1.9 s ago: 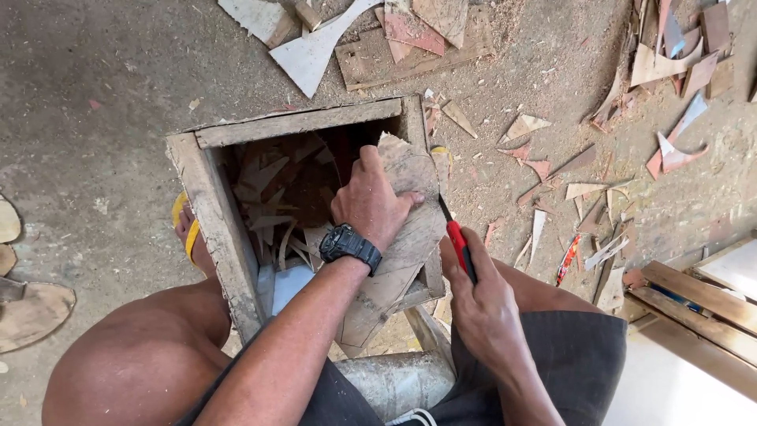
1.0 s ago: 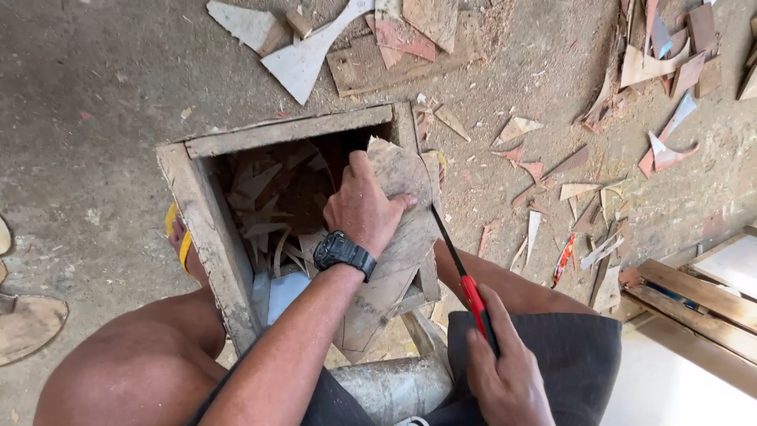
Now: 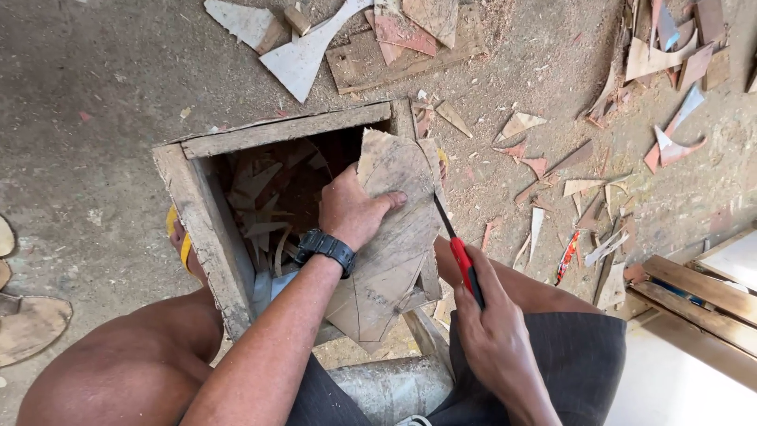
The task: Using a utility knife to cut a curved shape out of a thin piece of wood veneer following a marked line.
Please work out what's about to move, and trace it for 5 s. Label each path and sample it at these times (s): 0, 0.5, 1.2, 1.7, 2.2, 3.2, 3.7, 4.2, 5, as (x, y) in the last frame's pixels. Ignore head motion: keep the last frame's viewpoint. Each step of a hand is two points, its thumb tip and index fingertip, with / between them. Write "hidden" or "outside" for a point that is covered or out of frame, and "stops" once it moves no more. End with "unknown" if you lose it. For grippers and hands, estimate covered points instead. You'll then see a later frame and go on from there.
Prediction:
red and black handled saw knife: (461, 254) (453, 237) (453, 241) (455, 242) (465, 269) (462, 275) (456, 263) (443, 246) (476, 302)
left hand: (405, 197)/(382, 178) (405, 198)/(386, 181) (399, 189)/(391, 136) (403, 231)/(415, 208) (415, 231)/(419, 220) (428, 230)/(421, 192) (416, 231)/(418, 215) (412, 231)/(416, 216) (424, 228)/(425, 201)
right hand: (460, 287)/(465, 243) (452, 268)/(460, 231) (454, 274)/(459, 229) (455, 269)/(461, 229) (466, 300)/(469, 253) (459, 304)/(462, 264) (459, 304)/(466, 258) (438, 267)/(446, 225) (473, 340)/(482, 289)

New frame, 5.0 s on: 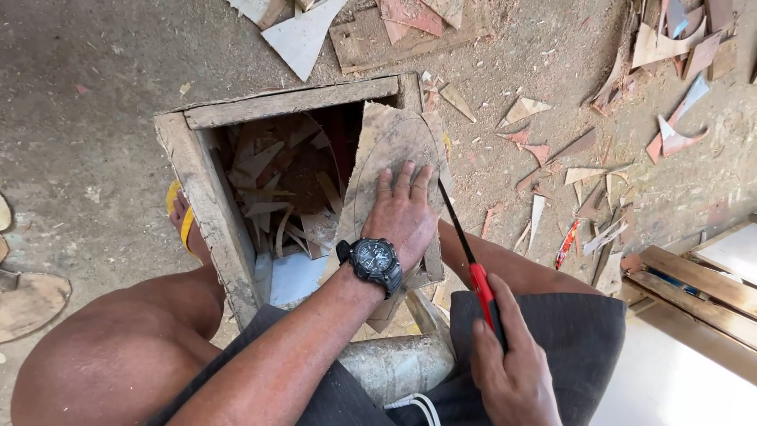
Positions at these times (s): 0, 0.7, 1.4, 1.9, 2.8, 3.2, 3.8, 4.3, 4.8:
red and black handled saw knife: (480, 282) (466, 267) (450, 224) (458, 228) (461, 248) (454, 225) (447, 227) (445, 225) (445, 216)
left hand: (427, 210)/(428, 183) (415, 211)/(418, 196) (420, 206)/(431, 178) (419, 198)/(436, 174) (420, 207)/(431, 172) (418, 207)/(432, 178) stops
right hand: (477, 318)/(486, 270) (462, 304)/(473, 254) (446, 251)/(455, 211) (458, 259)/(467, 219) (456, 281)/(462, 238) (447, 253)/(456, 213) (441, 259)/(452, 217) (442, 253)/(449, 213) (441, 238)/(450, 209)

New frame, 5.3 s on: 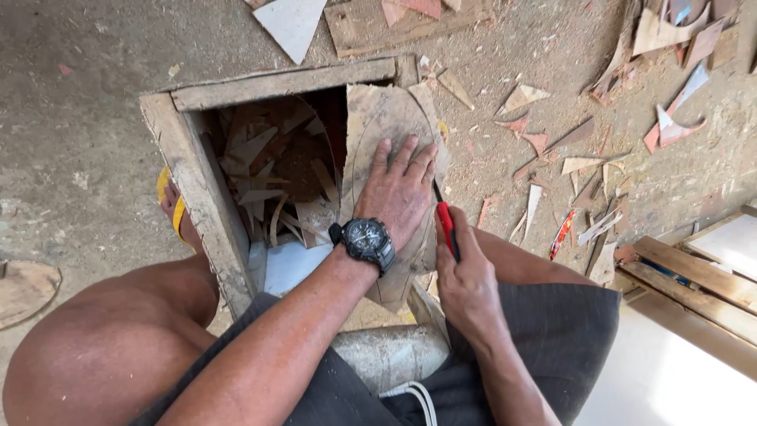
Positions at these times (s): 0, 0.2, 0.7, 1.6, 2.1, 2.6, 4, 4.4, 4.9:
red and black handled saw knife: (446, 219) (447, 218) (448, 200) (447, 219) (470, 258) (441, 220) (441, 222) (444, 221) (443, 214)
left hand: (420, 190)/(434, 165) (422, 191)/(435, 166) (423, 191)/(435, 165) (419, 188)/(435, 163) (417, 189)/(436, 163) (420, 191)/(436, 162) (418, 188)/(435, 162) (401, 165)/(399, 83) (379, 144)/(341, 53)
right hand: (442, 252)/(450, 207) (443, 245)/(449, 203) (438, 225)/(446, 190) (443, 242)/(453, 208) (464, 290)/(474, 247) (437, 246)/(446, 204) (433, 245)/(444, 203) (439, 244)/(448, 205) (439, 242)/(446, 201)

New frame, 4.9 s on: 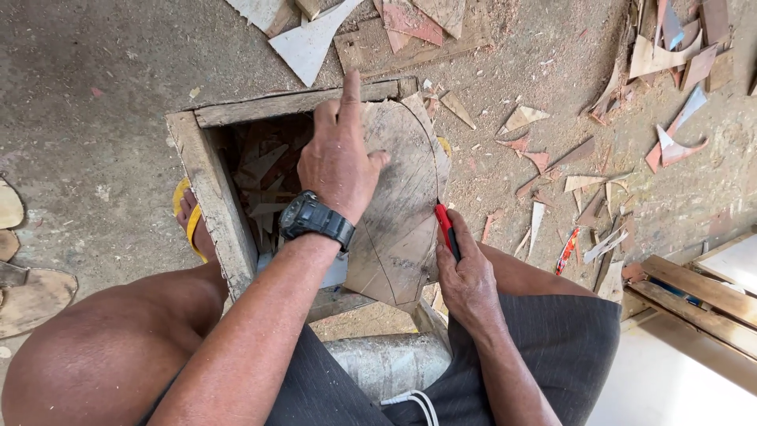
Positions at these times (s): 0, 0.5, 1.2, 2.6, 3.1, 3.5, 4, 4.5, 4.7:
thin wood sheet with marked outline: (392, 201) (394, 184) (395, 190) (390, 184) (392, 180) (393, 184) (390, 181) (387, 177) (389, 185)
red and black handled saw knife: (445, 220) (446, 197) (469, 250) (469, 267) (452, 220) (463, 250) (448, 227) (445, 226) (446, 221)
left hand: (384, 153)/(350, 68) (418, 186)/(438, 151) (415, 188)/(430, 158) (406, 185)/(430, 151) (397, 184)/(430, 150) (405, 183)/(429, 151) (412, 186)/(428, 156) (408, 190)/(426, 157) (412, 193)/(429, 159)
right hand: (441, 247)/(448, 208) (438, 220)/(446, 183) (463, 278)/(473, 234) (466, 295)/(476, 255) (448, 249)/(459, 213) (456, 280)/(466, 239) (443, 256)/(453, 218) (441, 257)/(451, 219) (438, 246)/(447, 208)

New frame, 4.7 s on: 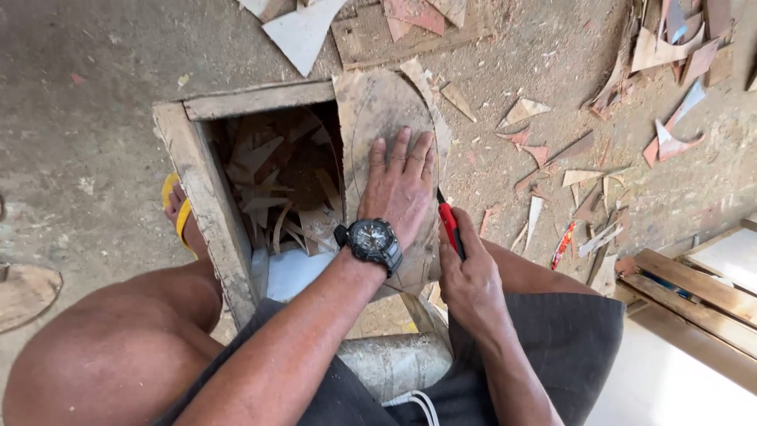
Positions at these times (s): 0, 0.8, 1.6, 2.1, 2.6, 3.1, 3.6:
red and black handled saw knife: (448, 219) (442, 202) (443, 218) (466, 272) (452, 224) (454, 223) (471, 260)
left hand: (413, 188)/(430, 153) (426, 190)/(438, 161) (415, 189)/(439, 156) (415, 185)/(440, 154) (428, 192)/(441, 162) (431, 193)/(442, 162) (422, 185)/(444, 155)
right hand: (440, 245)/(450, 205) (436, 227)/(443, 188) (438, 244)/(451, 210) (461, 303)/(466, 261) (446, 254)/(456, 212) (446, 246)/(455, 207) (468, 294)/(477, 249)

